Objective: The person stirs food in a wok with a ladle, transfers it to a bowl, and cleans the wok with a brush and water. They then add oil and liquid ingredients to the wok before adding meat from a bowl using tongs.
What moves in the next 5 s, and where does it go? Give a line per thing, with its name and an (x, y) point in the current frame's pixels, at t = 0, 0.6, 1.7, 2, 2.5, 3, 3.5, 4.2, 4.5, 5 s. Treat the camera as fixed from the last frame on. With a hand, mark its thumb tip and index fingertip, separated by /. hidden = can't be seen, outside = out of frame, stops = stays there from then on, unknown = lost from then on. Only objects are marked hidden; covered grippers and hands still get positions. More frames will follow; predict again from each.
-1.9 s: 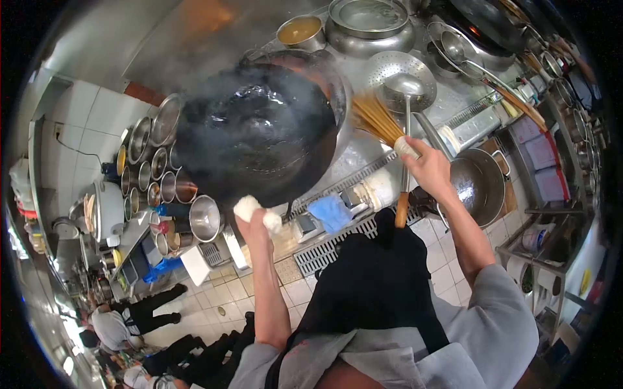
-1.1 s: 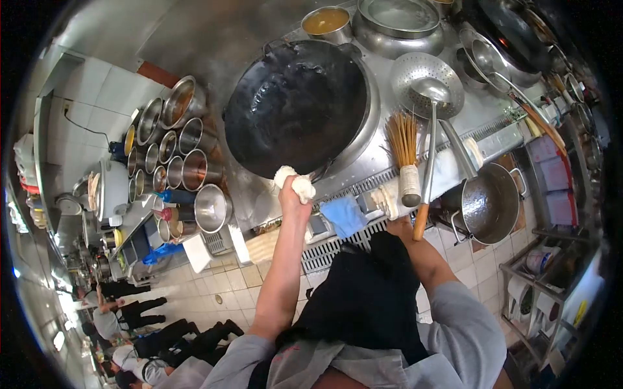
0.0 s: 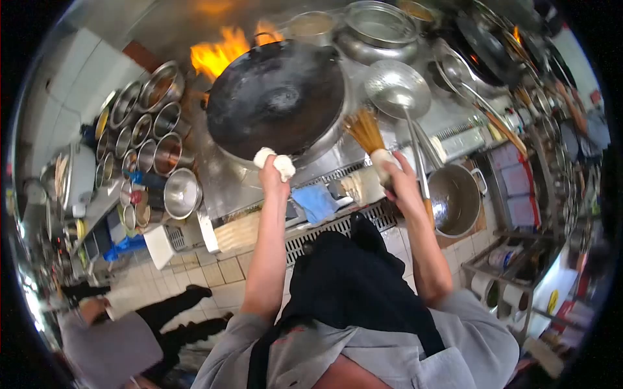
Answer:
bamboo wok brush: (374, 144) (265, 57) (265, 130) (313, 37) outside (292, 92) (308, 74) (375, 137) (371, 146) hidden
small white cloth: (274, 162) (269, 166) (270, 165) (271, 164) (291, 189) (317, 207) stops
left hand: (275, 154)/(274, 152) (269, 160)/(264, 157) (269, 156)/(266, 154) (270, 155)/(269, 154) (293, 182)/(284, 180) (324, 233)/(298, 214) (332, 299)/(321, 295) (377, 340)/(377, 344) (339, 351)/(334, 351) (370, 355)/(371, 355)
right hand: (387, 162)/(393, 153) (273, 70)/(282, 61) (298, 135)/(290, 123) (346, 51)/(336, 35) (324, 15)/outside (316, 89)/(307, 80) (332, 82)/(324, 69) (373, 153)/(378, 151) (386, 163)/(392, 151) (402, 210)/(405, 193)

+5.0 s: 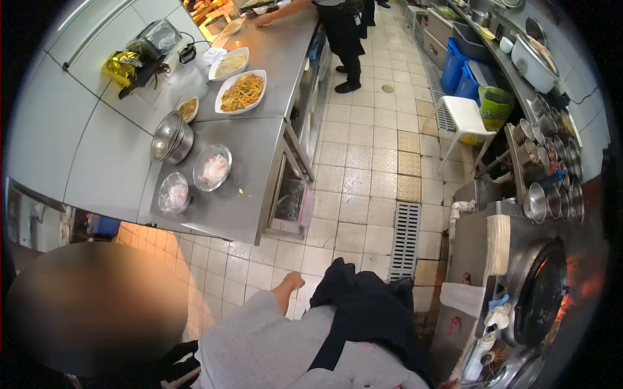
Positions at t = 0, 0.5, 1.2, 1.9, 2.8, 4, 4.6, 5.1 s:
steel ladle with wooden handle: hidden hidden (573, 189) (586, 151) (585, 171) (577, 130) (590, 156) (575, 225)
left hand: (303, 284)/(297, 282) (335, 230)/(331, 225) (332, 183)/(331, 181) (378, 106)/(376, 105) (406, 115)/(403, 113) (438, 89)/(437, 89) (445, 97)/(445, 98) (448, 104)/(445, 104)
right hand: (458, 369)/(463, 372) (516, 343)/(518, 346) (543, 193)/(539, 199) (575, 149)/(574, 152) (582, 171)/(583, 172) (578, 134)/(575, 131) (587, 156)/(587, 148) (572, 220)/(571, 219)

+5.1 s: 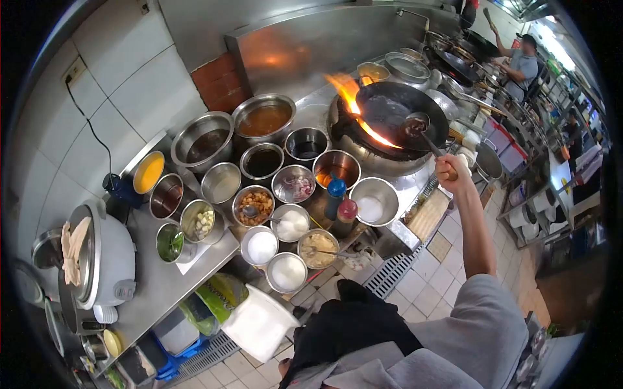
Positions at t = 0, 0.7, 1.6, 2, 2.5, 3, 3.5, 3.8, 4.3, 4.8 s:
steel ladle with wooden handle: (431, 144) (333, 112) (203, 158) (291, 144) (408, 136) (421, 145) (237, 139) (215, 152) (201, 160) (285, 129)
left hand: (291, 358)/(289, 358) (295, 363)/(290, 360) (317, 377)/(314, 376) (297, 370)/(293, 368) (298, 365)/(298, 364) (286, 354)/(283, 352) (288, 364)/(287, 363) (304, 378)/(302, 375) (307, 375)/(305, 373) (293, 368)/(291, 366)
right hand: (440, 156)/(443, 160) (366, 135)/(369, 138) (217, 153)/(215, 155) (275, 135)/(255, 141) (418, 142)/(421, 145) (420, 163)/(421, 162) (264, 151)/(271, 152) (226, 168)/(229, 168) (217, 154)/(211, 158) (323, 140)/(304, 142)

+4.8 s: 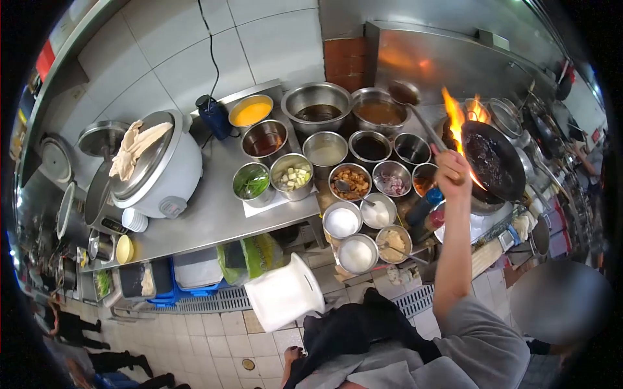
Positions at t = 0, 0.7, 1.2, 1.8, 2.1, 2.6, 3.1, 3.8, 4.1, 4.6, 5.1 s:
steel ladle with wooden handle: (426, 126) (512, 184) (423, 125) (340, 115) (332, 117) (323, 118) (423, 126) (512, 185) (483, 148) (353, 116) (331, 117)
left hand: (300, 348)/(298, 346) (300, 335)/(299, 334) (298, 340)/(297, 339) (301, 358)/(299, 357) (301, 359)/(300, 358) (298, 357)/(297, 355) (300, 346)/(298, 344) (296, 328)/(295, 327) (298, 330)/(298, 328) (297, 342)/(297, 340) (300, 353)/(301, 352)
right hand: (452, 150)/(438, 144) (507, 205)/(507, 207) (441, 148)/(444, 152) (344, 130)/(349, 129) (340, 122)/(345, 124) (346, 122)/(342, 124) (449, 153)/(436, 145) (509, 205)/(508, 206) (490, 182)/(491, 180) (367, 128)/(372, 129) (336, 124)/(340, 124)

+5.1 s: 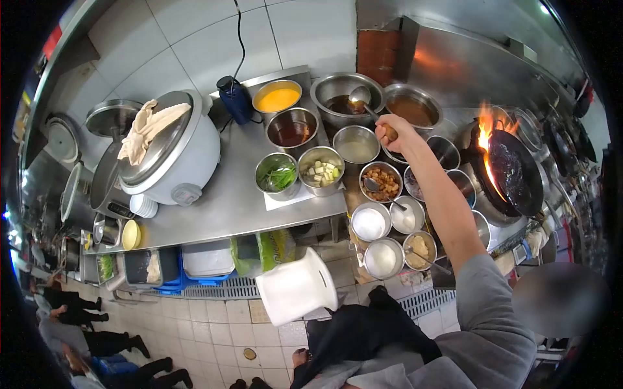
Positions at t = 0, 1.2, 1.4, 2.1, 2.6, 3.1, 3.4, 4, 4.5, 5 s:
steel ladle with wooden handle: (373, 114) (515, 183) (528, 206) (494, 141) (385, 115) (372, 111) (364, 113) (480, 143) (544, 214) (537, 218)
left hand: (308, 349)/(308, 348) (310, 326)/(310, 326) (310, 322)/(306, 322) (312, 326)/(311, 324) (311, 344)/(309, 344) (309, 350)/(307, 349) (307, 346)/(305, 345) (304, 339)/(301, 337) (306, 332)/(306, 333) (339, 355)/(336, 353)
right hand: (377, 121)/(382, 122) (532, 206)/(532, 211) (535, 212)/(536, 216) (518, 174)/(517, 177) (396, 124)/(401, 126) (379, 114)/(384, 116) (386, 113)/(391, 117) (507, 182)/(503, 178) (548, 226)/(551, 231) (532, 262)/(535, 252)

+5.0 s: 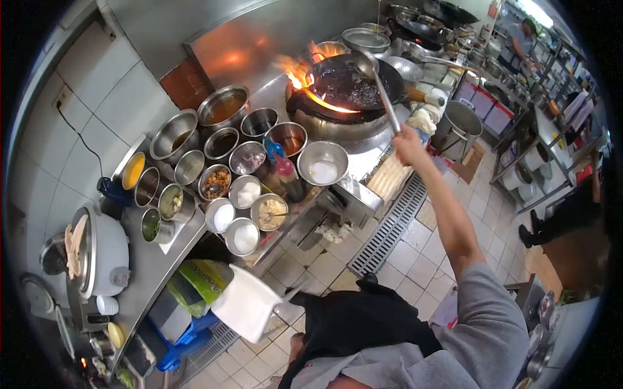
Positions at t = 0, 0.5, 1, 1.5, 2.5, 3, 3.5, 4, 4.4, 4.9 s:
steel ladle with wooden handle: (385, 99) (309, 102) (260, 131) (254, 143) hidden hidden (249, 133) stops
steel bowl of red meat: hidden hidden hidden hidden (552, 315) (551, 311) (550, 250) (508, 155) (491, 147) (482, 159)
left hand: (307, 337)/(306, 336) (318, 344)/(315, 342) (297, 345)/(296, 343) (274, 336)/(274, 332) (379, 307)/(376, 300) (421, 284)/(419, 276) (491, 219)/(490, 217) (484, 174)/(481, 173) (485, 173)/(484, 174) (479, 187)/(480, 189)
right hand: (394, 139)/(392, 129) (316, 127)/(319, 127) (225, 168)/(249, 152) (236, 201)/(240, 196) (522, 323)/(521, 321) (539, 313)/(535, 312) (538, 271)/(537, 272) (502, 171)/(503, 175) (480, 135)/(478, 126) (470, 132)/(468, 129)

